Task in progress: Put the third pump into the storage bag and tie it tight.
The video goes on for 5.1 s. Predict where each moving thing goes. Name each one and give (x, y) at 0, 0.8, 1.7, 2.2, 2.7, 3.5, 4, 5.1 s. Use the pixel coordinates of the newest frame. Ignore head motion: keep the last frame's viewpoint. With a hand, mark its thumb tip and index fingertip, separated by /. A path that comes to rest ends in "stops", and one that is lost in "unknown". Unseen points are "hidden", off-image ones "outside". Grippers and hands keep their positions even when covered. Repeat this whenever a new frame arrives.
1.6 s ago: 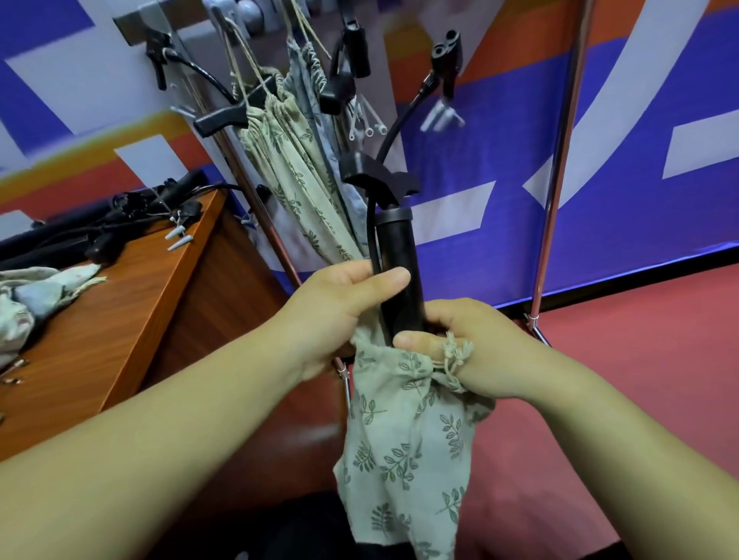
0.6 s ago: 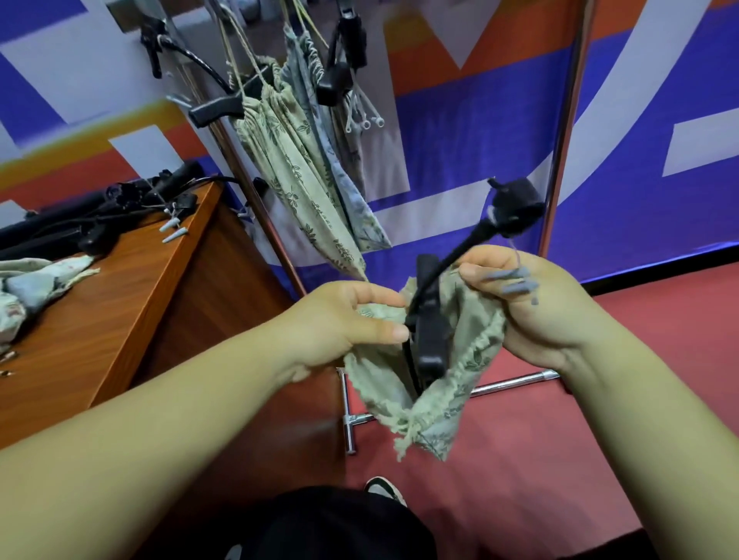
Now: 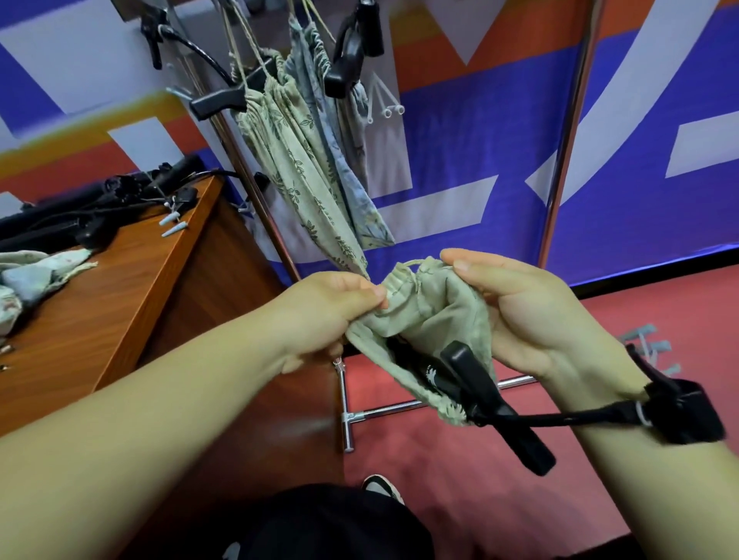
black hand pump: (468, 390) (492, 430) (508, 448) (507, 446) (510, 447) (515, 444) (489, 424) (493, 421)
leaf-print drawstring bag: (430, 329) (433, 358) (438, 369) (438, 370) (441, 368) (462, 364) (445, 335) (435, 342)
left hand: (384, 290)/(386, 309) (387, 325)/(392, 344) (412, 317)/(419, 300) (411, 306)/(412, 286) (425, 334)/(422, 314) (443, 361)/(460, 345) (405, 310)/(399, 319) (410, 290)/(420, 283)
right hand: (452, 268)/(440, 261) (441, 287)/(427, 277) (440, 288)/(430, 277) (442, 284)/(432, 274) (443, 277)/(433, 267) (450, 268)/(440, 257) (448, 281)/(420, 278) (430, 293)/(439, 284)

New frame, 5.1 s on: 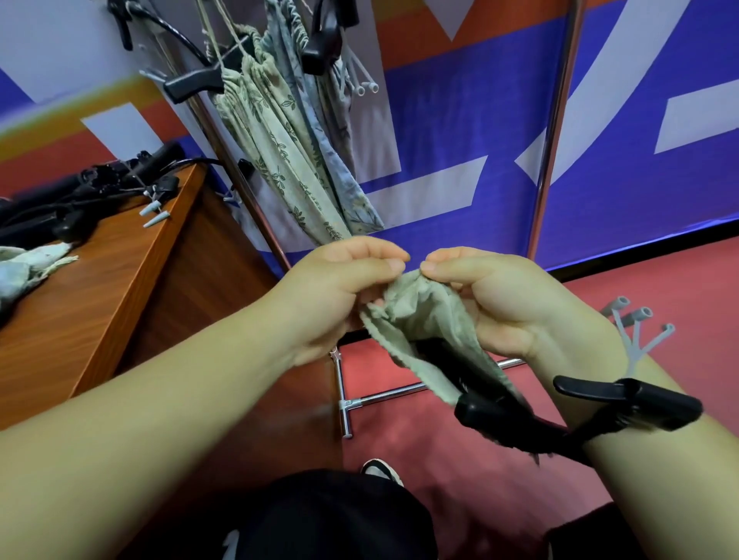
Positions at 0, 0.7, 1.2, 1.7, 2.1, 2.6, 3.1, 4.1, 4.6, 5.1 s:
black hand pump: (485, 398) (493, 442) (461, 353) (407, 314) (409, 308) (421, 281) (411, 316) (390, 282) (382, 259) (385, 294)
leaf-print drawstring bag: (425, 323) (442, 450) (417, 383) (375, 357) (382, 353) (420, 339) (419, 358) (473, 401) (444, 372) (432, 383)
left hand: (398, 271)/(409, 264) (484, 369)/(476, 359) (403, 265)/(405, 266) (358, 237)/(359, 241) (342, 226)/(345, 231) (338, 244)/(348, 249) (340, 244)/(350, 248) (421, 338)/(415, 327) (415, 300)/(414, 283) (387, 281)/(388, 286)
right hand: (419, 274)/(428, 264) (433, 266)/(432, 264) (418, 288)/(418, 294) (444, 323)/(439, 308) (459, 330)/(454, 320) (491, 262)/(487, 249) (445, 282)/(444, 260) (426, 279)/(415, 245) (428, 273)/(413, 237) (442, 263)/(443, 246)

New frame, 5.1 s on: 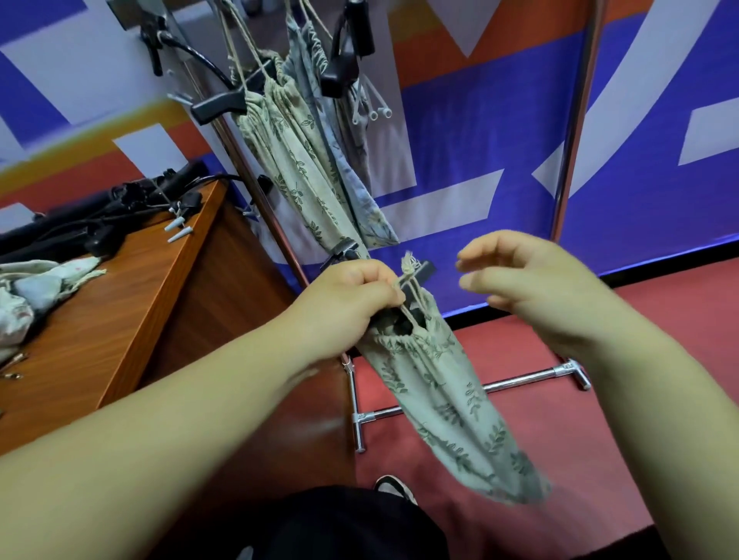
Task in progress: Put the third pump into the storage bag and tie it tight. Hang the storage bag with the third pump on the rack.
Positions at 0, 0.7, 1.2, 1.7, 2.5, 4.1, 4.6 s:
black hand pump: (402, 312) (395, 337) (419, 288) (631, 130) outside outside outside
leaf-print drawstring bag: (450, 404) (403, 449) (405, 380) (499, 385) (475, 253) (471, 56) (642, 8)
left hand: (404, 299)/(405, 304) (384, 317)/(401, 292) (386, 262)/(378, 232) (469, 99)/(467, 44) outside outside outside
right hand: (460, 281)/(460, 263) (395, 346)/(383, 323) (421, 273)/(423, 284) (522, 122)/(525, 29) outside outside outside

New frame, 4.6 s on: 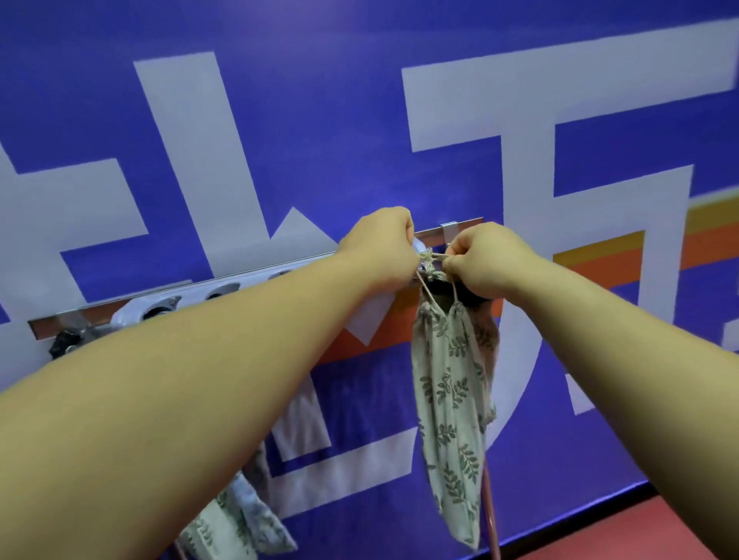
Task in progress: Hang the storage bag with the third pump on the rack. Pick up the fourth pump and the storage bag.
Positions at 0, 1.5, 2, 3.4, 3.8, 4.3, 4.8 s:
black hand pump: (456, 294) (358, 370) stops
leaf-print drawstring bag: (453, 410) (319, 483) stops
left hand: (409, 250)/(400, 245) outside outside outside outside outside outside
right hand: (448, 260)/(449, 276) outside/(39, 425) outside outside outside outside outside

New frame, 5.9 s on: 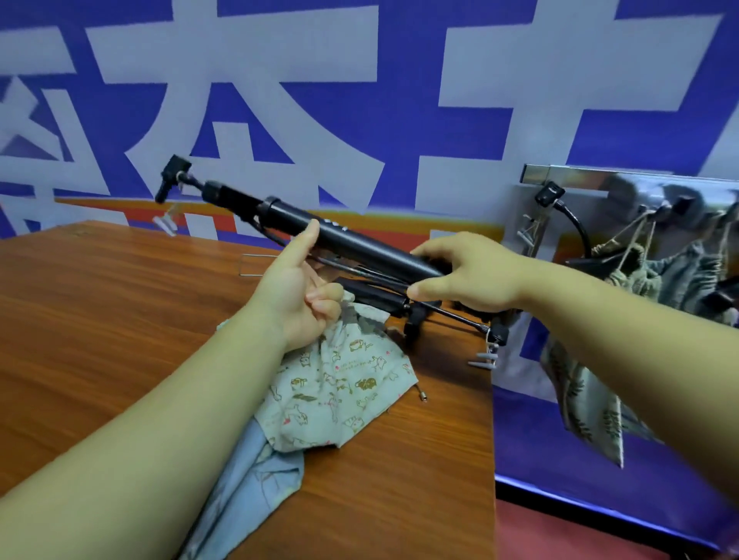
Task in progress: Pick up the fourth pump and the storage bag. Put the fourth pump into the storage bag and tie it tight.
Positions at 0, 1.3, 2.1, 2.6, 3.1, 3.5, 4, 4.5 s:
black hand pump: (352, 246) (399, 314) (480, 148) outside outside outside outside outside
animal-print drawstring bag: (335, 381) (346, 376) (389, 228) outside outside outside outside outside
left hand: (320, 222)/(343, 242) (303, 374)/(287, 396) (374, 83)/(380, 105) outside outside outside (675, 437)/(681, 456) outside
right hand: (407, 288)/(405, 270) (404, 423)/(425, 388) (463, 213)/(484, 198) outside outside outside outside outside

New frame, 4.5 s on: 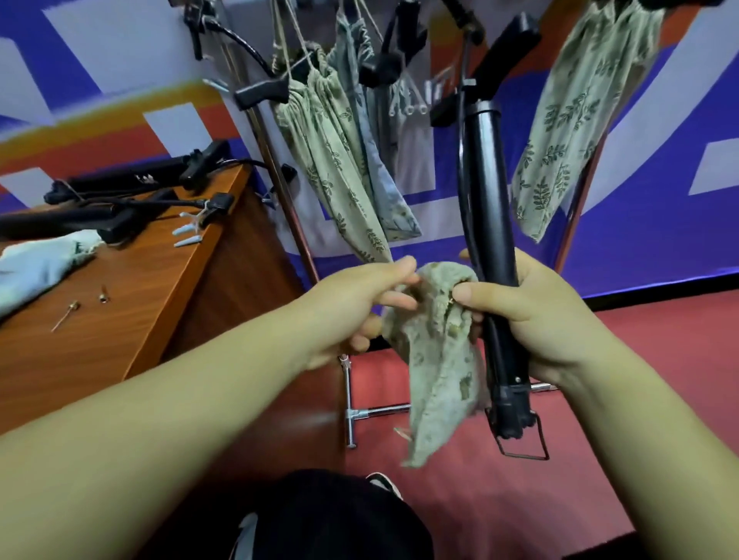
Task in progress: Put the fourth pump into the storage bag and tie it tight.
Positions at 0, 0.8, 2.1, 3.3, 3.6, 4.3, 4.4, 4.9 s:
black hand pump: (493, 237) (489, 242) (518, 219) (403, 259) (399, 256) (390, 282) (389, 287) (428, 295)
animal-print drawstring bag: (439, 352) (427, 377) (403, 398) (411, 421) (408, 408) (436, 367) (438, 361) (466, 363)
left hand: (413, 259)/(419, 280) (411, 273)/(400, 284) (379, 321)/(406, 326) (421, 276)/(420, 277) (414, 272)/(414, 276) (407, 288)/(403, 278) (407, 301)/(399, 284) (410, 304)/(411, 299)
right hand: (449, 295)/(453, 264) (464, 312)/(483, 291) (472, 246)/(483, 250) (397, 347)/(422, 328) (430, 347)/(419, 324) (445, 304)/(443, 284) (452, 290)/(451, 273) (463, 278)/(466, 260)

